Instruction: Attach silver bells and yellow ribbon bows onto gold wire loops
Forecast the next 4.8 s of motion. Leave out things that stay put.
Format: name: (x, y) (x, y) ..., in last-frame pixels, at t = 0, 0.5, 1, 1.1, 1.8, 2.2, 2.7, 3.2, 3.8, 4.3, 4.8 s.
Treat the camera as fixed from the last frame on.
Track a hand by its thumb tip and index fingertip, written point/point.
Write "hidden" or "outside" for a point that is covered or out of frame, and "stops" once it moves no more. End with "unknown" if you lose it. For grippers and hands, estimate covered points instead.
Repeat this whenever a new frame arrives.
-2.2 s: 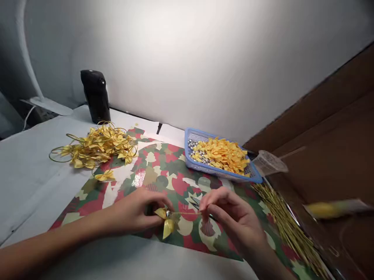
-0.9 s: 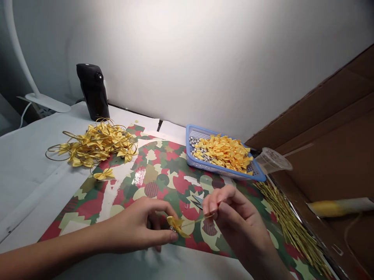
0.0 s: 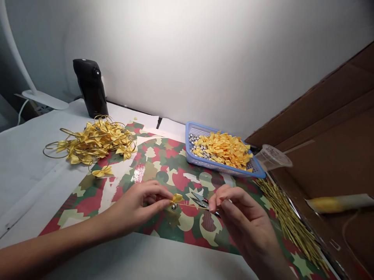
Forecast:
yellow ribbon bow with silver bell: (176, 201) (173, 203) (173, 201) (173, 201) (172, 200) (172, 200) (172, 199) (170, 198) (169, 196) (173, 198) (181, 207)
left hand: (171, 200)/(174, 205) (171, 202)/(172, 193) (170, 202)/(171, 193) (170, 202)/(171, 192) (169, 202)/(169, 193) (168, 203)/(169, 194) (168, 203)/(169, 198) (163, 204)/(162, 205) (165, 201)/(156, 203) (165, 203)/(154, 209) (161, 209)/(161, 223)
right hand: (223, 198)/(220, 201) (177, 208)/(175, 211) (174, 206)/(178, 211) (174, 206)/(178, 210) (172, 205)/(180, 208) (171, 205)/(179, 206) (171, 203)/(183, 209) (170, 203)/(185, 211) (170, 210)/(177, 202) (174, 209)/(176, 205) (178, 210)/(181, 196)

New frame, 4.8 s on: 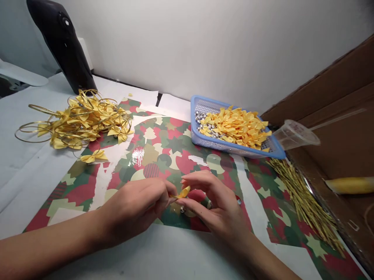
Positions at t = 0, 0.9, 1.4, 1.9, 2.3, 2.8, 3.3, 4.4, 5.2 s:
yellow ribbon bow with silver bell: (183, 195) (179, 202) (181, 199) (182, 210) (185, 220) (187, 197) (188, 193) (181, 197) (181, 193)
needle with thin thread: hidden hidden (204, 178) (204, 173) (196, 174) (188, 185) (190, 179) (184, 180) (193, 184)
left hand: (160, 197)/(160, 213) (166, 195)/(178, 201) (165, 192)/(173, 203) (169, 203)/(177, 212) (163, 217)/(170, 233) (165, 204)/(183, 205) (173, 191)/(168, 181) (171, 195)/(171, 195) (170, 192)/(174, 192)
right hand: (180, 198)/(183, 183) (181, 190)/(184, 198) (211, 167)/(209, 173) (215, 163)/(214, 166) (208, 162)/(205, 167) (207, 181)/(205, 187) (206, 179)/(206, 183) (192, 174)/(191, 179) (284, 176)/(280, 179)

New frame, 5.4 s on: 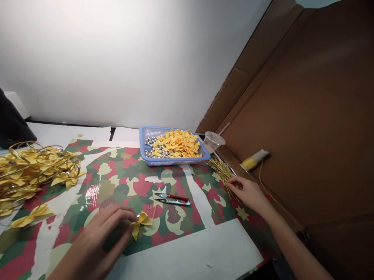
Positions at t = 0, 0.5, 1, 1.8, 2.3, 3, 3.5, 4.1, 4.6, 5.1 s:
yellow ribbon bow with silver bell: (140, 222) (139, 224) (137, 225) (136, 226) (137, 225) (133, 229) stops
gold wire loop: hidden hidden (263, 189) (237, 175) (224, 193) (254, 197) (175, 229) (129, 222) (136, 234) (138, 234)
left hand: (129, 230)/(133, 226) (127, 231)/(131, 232) (124, 232)/(129, 232) (125, 238)/(131, 243) (124, 239)/(130, 244) (127, 241)/(133, 246) (137, 254)/(142, 259) (126, 240)/(137, 234) outside/(155, 263) (132, 223)/(133, 238)
right hand: (228, 182)/(230, 186) (235, 188)/(236, 191) (243, 165)/(244, 167) (237, 167)/(239, 169) (222, 184)/(228, 190) (235, 184)/(247, 193) (186, 231)/(175, 235) (134, 224)/(121, 218) (137, 212)/(143, 186) (145, 212)/(141, 213)

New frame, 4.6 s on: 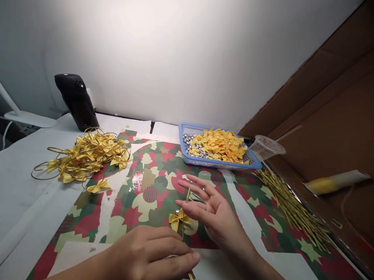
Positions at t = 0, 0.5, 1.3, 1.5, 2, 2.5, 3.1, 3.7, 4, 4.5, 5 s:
gold wire loop: (183, 222) (185, 222) (192, 241) (192, 243) (188, 243) (187, 232) (187, 232) (187, 234) (189, 238) (189, 225) (188, 223)
left hand: (180, 269)/(209, 259) (181, 210)/(179, 224) (185, 222)/(173, 234) (186, 223)/(173, 234) (184, 226)/(183, 222) (177, 219)/(180, 225) (175, 220)/(180, 227) (176, 223)/(177, 232) (180, 224)/(178, 234) (182, 216)/(174, 227) (181, 215)/(182, 224)
right hand: (185, 201)/(186, 177) (192, 203)/(190, 203) (198, 222)/(183, 221) (200, 221)/(184, 228) (191, 219)/(183, 226) (190, 216)/(181, 220) (190, 216)/(180, 221) (188, 219)/(180, 222) (186, 218)/(182, 222) (180, 213)/(182, 220) (181, 208)/(184, 219)

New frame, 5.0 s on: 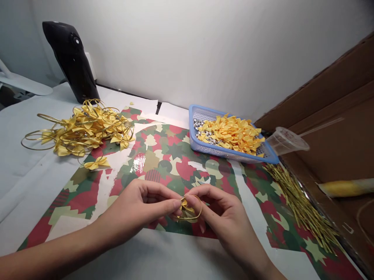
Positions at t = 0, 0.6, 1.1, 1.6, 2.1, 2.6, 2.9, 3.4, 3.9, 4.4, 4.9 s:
yellow ribbon bow with silver bell: (183, 206) (184, 207) (183, 208) (181, 206) (185, 205) (181, 207) (181, 203) (186, 213) (181, 215) (183, 212) (183, 210)
gold wire loop: (192, 211) (193, 211) (192, 215) (193, 220) (193, 203) (191, 226) (186, 233) (204, 205) (194, 231) (196, 219) (196, 219)
left hand: (184, 202)/(184, 211) (183, 203)/(186, 212) (184, 208)/(189, 211) (183, 211)/(184, 221) (177, 207)/(176, 212) (173, 202)/(172, 208) (175, 201)/(174, 208) (177, 209)/(186, 215) (180, 213)/(182, 220) (185, 215)/(184, 212) (187, 212)/(187, 212)
right hand: (186, 195)/(187, 206) (186, 196)/(186, 204) (183, 199)/(183, 209) (183, 206)/(184, 209) (196, 199)/(199, 205) (188, 213)/(191, 224) (185, 219)/(188, 227) (197, 196)/(199, 204) (188, 219)/(193, 230) (187, 210)/(189, 217) (187, 207)/(190, 217)

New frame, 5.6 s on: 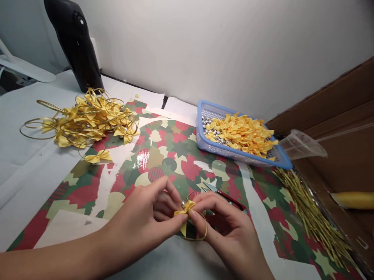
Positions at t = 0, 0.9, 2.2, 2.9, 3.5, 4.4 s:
left hand: (190, 220)/(179, 212) (191, 220)/(184, 214) (189, 215)/(180, 212) (188, 216)/(179, 210) (190, 217)/(181, 214) (188, 229)/(183, 215)

